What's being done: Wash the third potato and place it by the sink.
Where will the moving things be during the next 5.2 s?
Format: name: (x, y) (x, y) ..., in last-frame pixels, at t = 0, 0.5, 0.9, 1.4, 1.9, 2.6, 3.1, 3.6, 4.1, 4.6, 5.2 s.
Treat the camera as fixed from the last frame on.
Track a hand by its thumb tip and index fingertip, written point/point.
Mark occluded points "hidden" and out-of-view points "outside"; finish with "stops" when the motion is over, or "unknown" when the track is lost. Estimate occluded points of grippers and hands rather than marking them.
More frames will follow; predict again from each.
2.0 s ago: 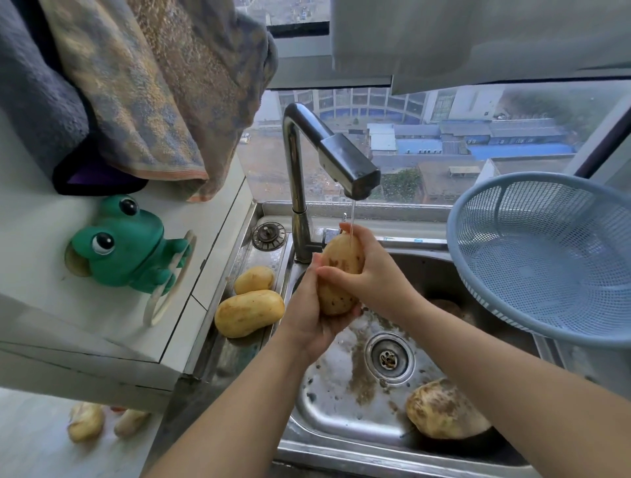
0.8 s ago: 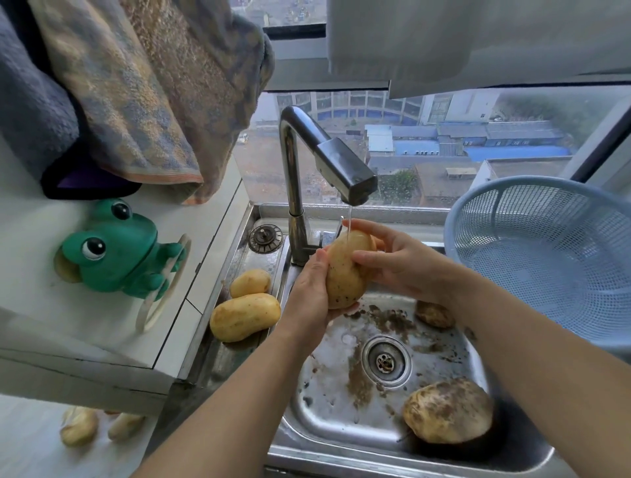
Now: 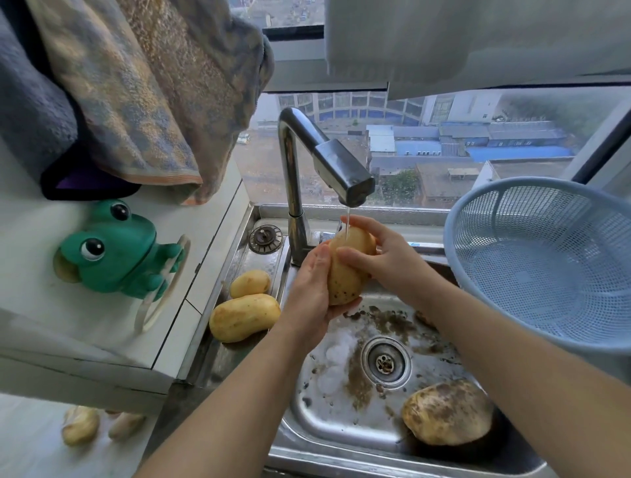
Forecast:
large oval yellow potato: (349, 265) (342, 268) (342, 268) (347, 270) (344, 272) (339, 275) (341, 277) (337, 281) (346, 282) (339, 275) (335, 274)
left hand: (325, 244)/(339, 240) (316, 244)/(336, 245) (318, 244)/(336, 244) (319, 250)/(337, 240) (315, 252)/(339, 250) (311, 258)/(336, 264) (311, 258)/(335, 264) (313, 258)/(334, 268) (334, 254)/(360, 276) (319, 248)/(342, 258) (332, 259)/(362, 273)
right hand: (332, 251)/(335, 213) (331, 265)/(327, 221) (336, 265)/(328, 225) (323, 271)/(328, 223) (324, 276)/(329, 220) (332, 259)/(330, 224) (335, 259)/(330, 232) (334, 237)/(330, 239) (333, 243)/(332, 240) (334, 230)/(329, 229) (338, 217)/(326, 230)

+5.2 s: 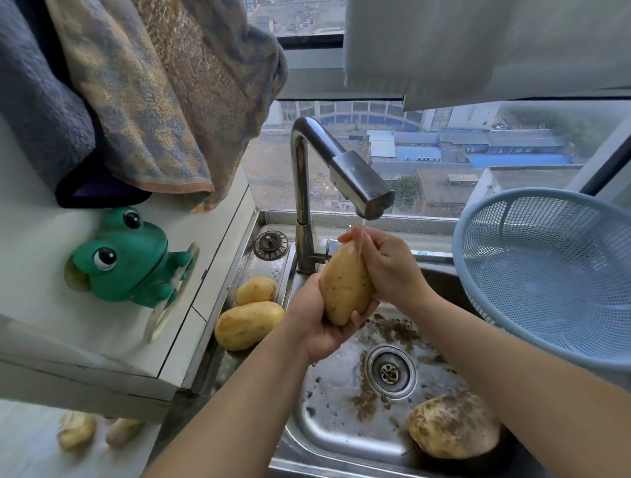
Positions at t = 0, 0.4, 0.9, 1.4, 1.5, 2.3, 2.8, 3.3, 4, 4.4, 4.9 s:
large oval yellow potato: (346, 284) (347, 281) (357, 279) (356, 276) (359, 274) (356, 266) (361, 263) (357, 263) (356, 270) (359, 271) (362, 270)
left hand: (342, 268)/(373, 283) (336, 255)/(375, 282) (338, 255)/(347, 262) (342, 253)/(345, 257) (345, 253)/(347, 257) (340, 245)/(344, 248) (345, 238)/(350, 242) (337, 237)/(349, 246) (336, 249)/(360, 272) (343, 254)/(365, 275) (349, 243)/(355, 253)
right hand: (350, 226)/(337, 239) (342, 242)/(338, 239) (356, 278)/(341, 244) (356, 275)/(339, 245) (346, 275)/(340, 245) (353, 272)/(340, 234) (358, 262)/(343, 225) (353, 258)/(342, 230) (353, 276)/(343, 238) (360, 271)/(348, 242) (354, 255)/(343, 256)

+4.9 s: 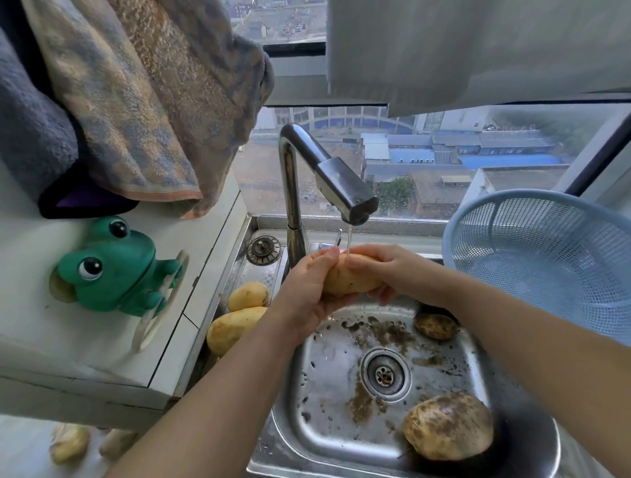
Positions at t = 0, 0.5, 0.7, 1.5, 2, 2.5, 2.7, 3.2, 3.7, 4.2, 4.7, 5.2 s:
left hand: (339, 248)/(345, 257) (323, 259)/(337, 269) (328, 258)/(337, 264) (353, 261)/(341, 239) (318, 246)/(339, 248) (369, 252)/(338, 239) (360, 273)/(342, 235) (367, 290)/(337, 232) (320, 246)/(328, 236) (355, 272)/(342, 241) (366, 268)/(355, 242) (327, 254)/(346, 248)
right hand: (344, 260)/(333, 261) (335, 274)/(341, 269) (339, 299)/(334, 264) (347, 296)/(347, 261) (339, 307)/(341, 263) (342, 309)/(342, 274) (348, 312)/(347, 280) (345, 310)/(343, 281) (331, 302)/(346, 242) (347, 318)/(350, 297) (351, 322)/(355, 280) (345, 320)/(352, 270)

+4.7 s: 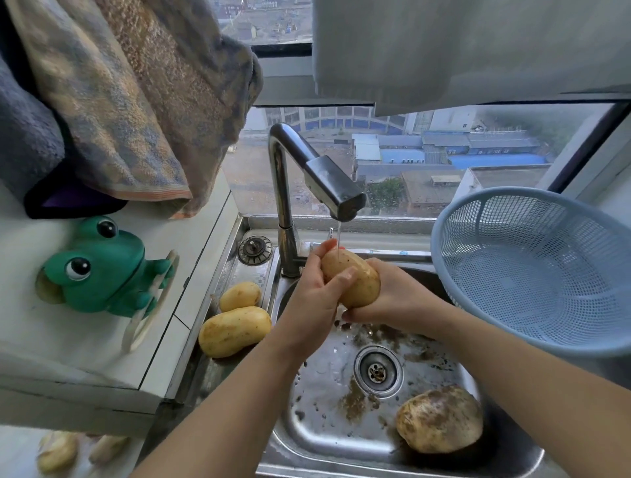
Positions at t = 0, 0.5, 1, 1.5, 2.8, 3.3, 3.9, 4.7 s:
left hand: (356, 265)/(344, 239) (317, 252)/(336, 246) (321, 243)/(336, 244) (339, 243)/(342, 238) (371, 264)/(355, 232) (326, 235)/(346, 240) (351, 260)/(356, 241) (338, 242)/(346, 247)
right hand: (342, 318)/(345, 277) (336, 316)/(342, 267) (331, 318)/(339, 261) (328, 306)/(331, 263) (342, 310)/(349, 260) (329, 299)/(348, 254) (338, 308)/(343, 263) (330, 308)/(340, 266)

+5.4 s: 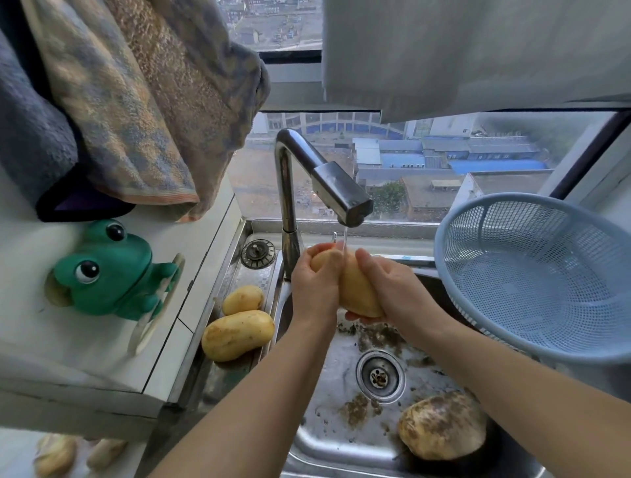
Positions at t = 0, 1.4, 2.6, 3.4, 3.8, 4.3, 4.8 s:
large oval yellow potato: (350, 283) (348, 272) (343, 264) (349, 275) (356, 281) (351, 269) (345, 281)
left hand: (350, 238)/(338, 243) (346, 246)/(336, 242) (357, 248)/(337, 230) (355, 243)/(344, 241) (356, 265)/(361, 245) (327, 235)/(349, 240) (320, 236)/(335, 233)
right hand: (356, 246)/(343, 267) (331, 301)/(344, 253) (338, 303)/(336, 265) (341, 313)/(340, 261) (355, 314)/(351, 263) (330, 283)/(346, 260) (343, 244)/(328, 243)

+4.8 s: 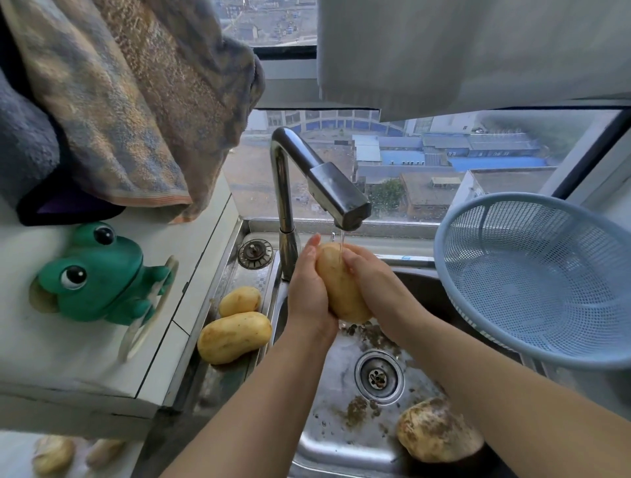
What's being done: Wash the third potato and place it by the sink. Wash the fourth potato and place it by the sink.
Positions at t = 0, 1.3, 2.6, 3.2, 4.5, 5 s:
large oval yellow potato: (343, 283) (363, 344) (226, 382) (220, 387) stops
small muddy brown potato: (427, 332) (427, 332) (427, 332) (427, 332) (345, 330) (341, 310)
left hand: (317, 238)/(333, 235) (327, 303)/(344, 296) (217, 386)/(197, 361) (383, 356)/(387, 352) (321, 309)/(351, 309) (328, 265)/(361, 290)
right hand: (341, 246)/(326, 245) (344, 355)/(350, 316) (238, 381)/(246, 364) (411, 355)/(417, 334) (326, 301)/(329, 311) (325, 269)/(325, 288)

